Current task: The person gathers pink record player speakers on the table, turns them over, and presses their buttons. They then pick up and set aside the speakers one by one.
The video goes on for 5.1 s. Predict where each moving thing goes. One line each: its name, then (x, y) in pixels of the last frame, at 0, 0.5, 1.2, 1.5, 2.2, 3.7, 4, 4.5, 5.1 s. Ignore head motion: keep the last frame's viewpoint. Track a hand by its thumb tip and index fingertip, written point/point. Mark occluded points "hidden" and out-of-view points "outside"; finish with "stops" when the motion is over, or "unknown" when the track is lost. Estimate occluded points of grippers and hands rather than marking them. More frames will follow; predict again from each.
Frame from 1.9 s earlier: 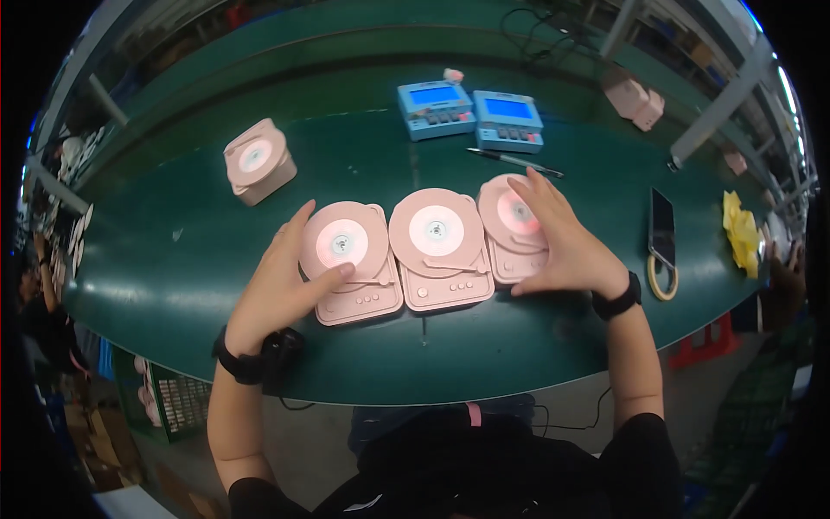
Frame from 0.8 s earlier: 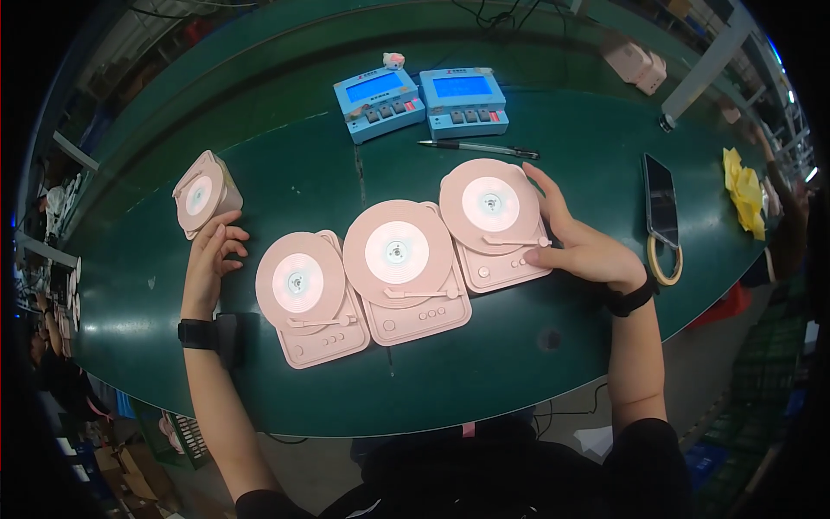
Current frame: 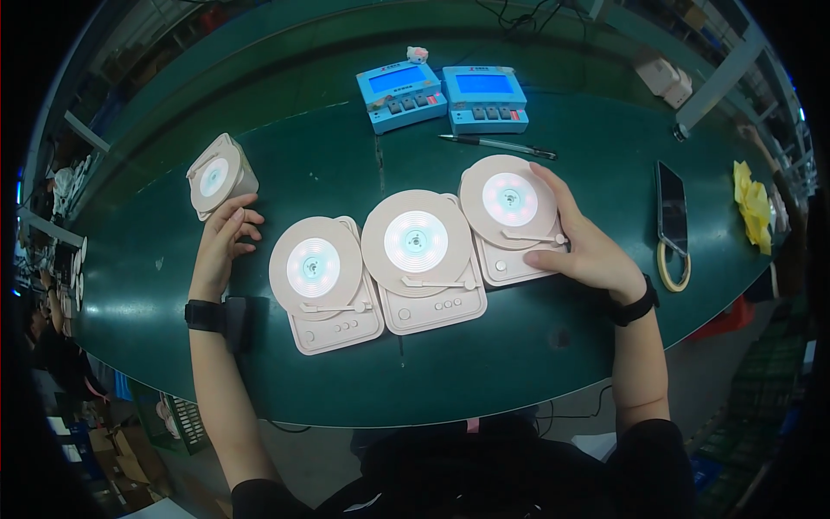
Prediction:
pink record player speaker: (220, 176) (220, 176) (220, 176) (228, 186) (254, 272) (247, 275) stops
right hand: (528, 263)/(532, 168) (521, 295)/(508, 249) (518, 300)/(512, 270) (517, 296)/(516, 272) (521, 289)/(514, 262) (520, 295)/(518, 269) (518, 292)/(513, 269) (514, 285)/(511, 270) (516, 285)/(512, 269)

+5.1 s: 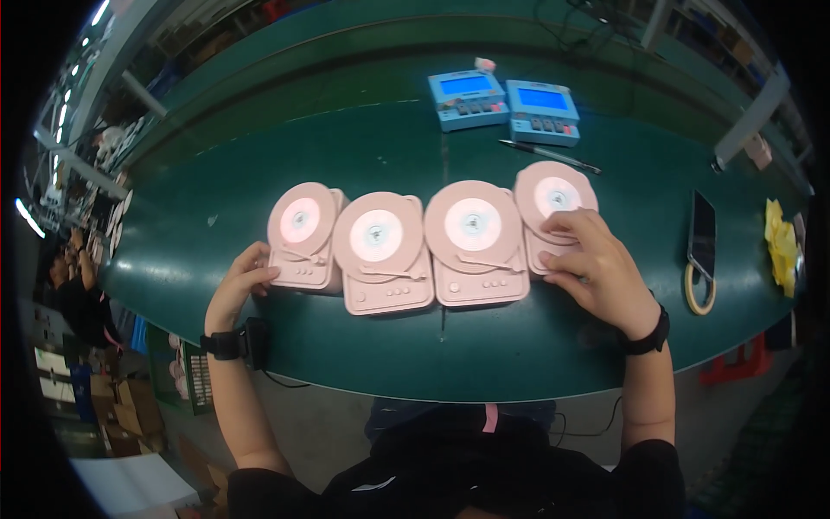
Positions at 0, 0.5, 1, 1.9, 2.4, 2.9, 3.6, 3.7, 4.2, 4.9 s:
pink record player speaker: (305, 236) (305, 236) (305, 236) (305, 236) (305, 236) (305, 236) (283, 217) (306, 183) (557, 197) (595, 197)
pink record player speaker: (556, 218) (556, 218) (556, 218) (556, 218) (558, 214) (612, 203) (614, 204) (615, 204) (629, 203) (643, 193)
left hand: (276, 268)/(274, 260) (282, 269)/(278, 261) (279, 267)/(276, 259) (279, 268)/(276, 259) (288, 266)/(285, 258) (286, 261)/(285, 254) (286, 190)/(264, 160) (305, 161)/(273, 112) (593, 163)/(562, 136) (367, 305)/(360, 245)
right hand: (555, 279)/(553, 263) (556, 277)/(555, 261) (556, 278)/(554, 261) (554, 278)/(552, 262) (574, 278)/(573, 232) (640, 254)/(639, 186) (625, 224)/(631, 176) (626, 221)/(628, 176) (633, 214)/(625, 205) (600, 242)/(634, 192)

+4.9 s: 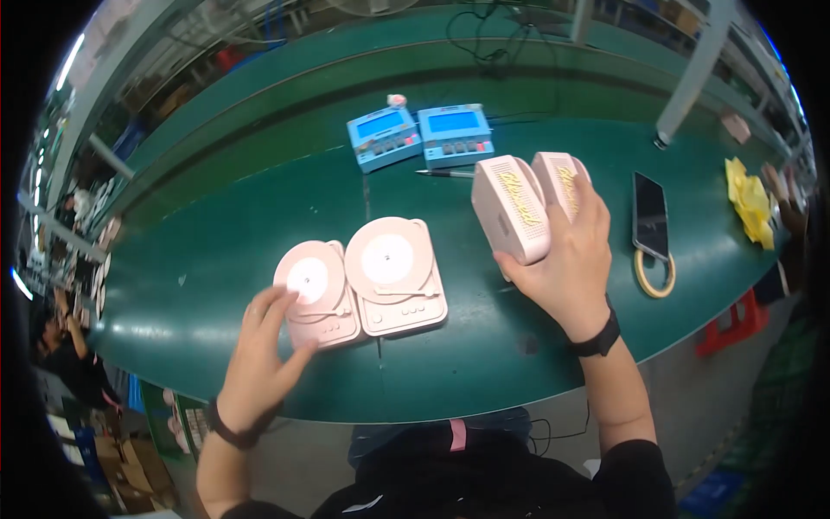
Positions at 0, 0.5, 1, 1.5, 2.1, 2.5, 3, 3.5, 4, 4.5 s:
pink record player speaker: (510, 208) (576, 151) (589, 85) (610, 79) stops
pink record player speaker: (563, 192) (614, 138) (633, 115) (647, 98) stops
pink record player speaker: (394, 275) (394, 275) (394, 275) (394, 275) (419, 265) (435, 239) stops
pink record player speaker: (318, 295) (318, 295) (318, 295) (318, 295) (345, 262) (345, 266) (345, 268) (343, 269) (348, 263) (352, 261)
left hand: (309, 342)/(294, 291) (312, 369)/(294, 309) (319, 368)/(297, 314) (317, 348)/(292, 256) (327, 330)/(327, 228) (332, 334)/(328, 231) (336, 334)/(329, 232) (336, 329)/(327, 230) (347, 312)/(325, 222) (367, 292)/(317, 214)
right hand: (523, 250)/(550, 193) (588, 171)/(607, 122) (586, 82)/(621, 67) (575, 123)/(573, 89) (442, 315)/(426, 224) (456, 289)/(447, 210) (451, 293)/(442, 212) (449, 295)/(446, 211) (462, 265)/(471, 197) unknown

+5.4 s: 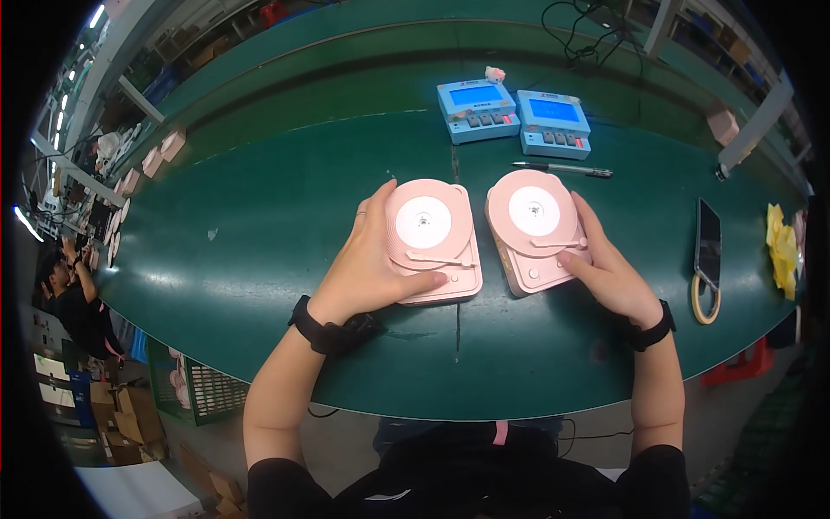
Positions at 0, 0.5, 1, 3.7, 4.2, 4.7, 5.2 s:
left hand: (439, 280)/(388, 182) (440, 279)/(388, 186) (443, 278)/(392, 182) (424, 280)/(395, 181) (412, 286)/(393, 182) (414, 286)/(391, 180) unknown

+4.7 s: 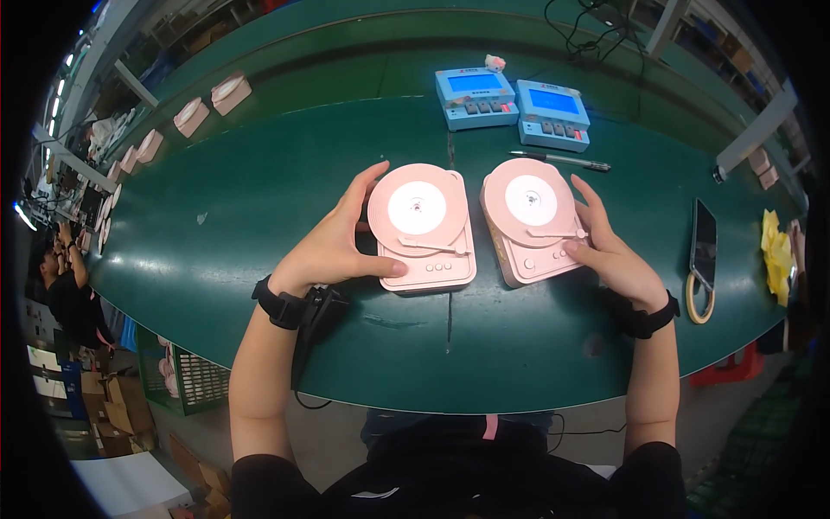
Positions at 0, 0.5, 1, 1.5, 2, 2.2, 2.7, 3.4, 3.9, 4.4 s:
right hand: (562, 248)/(569, 177) (558, 250)/(565, 179) (552, 254)/(561, 180) (539, 294)/(535, 273) stops

